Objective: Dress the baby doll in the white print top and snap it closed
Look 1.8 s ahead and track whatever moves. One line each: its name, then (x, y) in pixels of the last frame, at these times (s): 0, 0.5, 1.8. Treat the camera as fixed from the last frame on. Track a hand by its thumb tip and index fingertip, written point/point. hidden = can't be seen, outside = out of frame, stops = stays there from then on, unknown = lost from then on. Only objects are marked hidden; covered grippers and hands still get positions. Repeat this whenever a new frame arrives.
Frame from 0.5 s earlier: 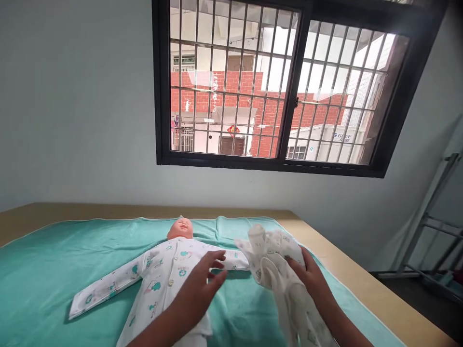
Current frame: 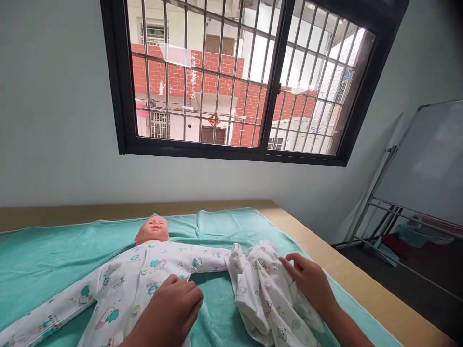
right hand: (280, 259)/(284, 264) (250, 297)/(256, 307) (246, 301)/(251, 314)

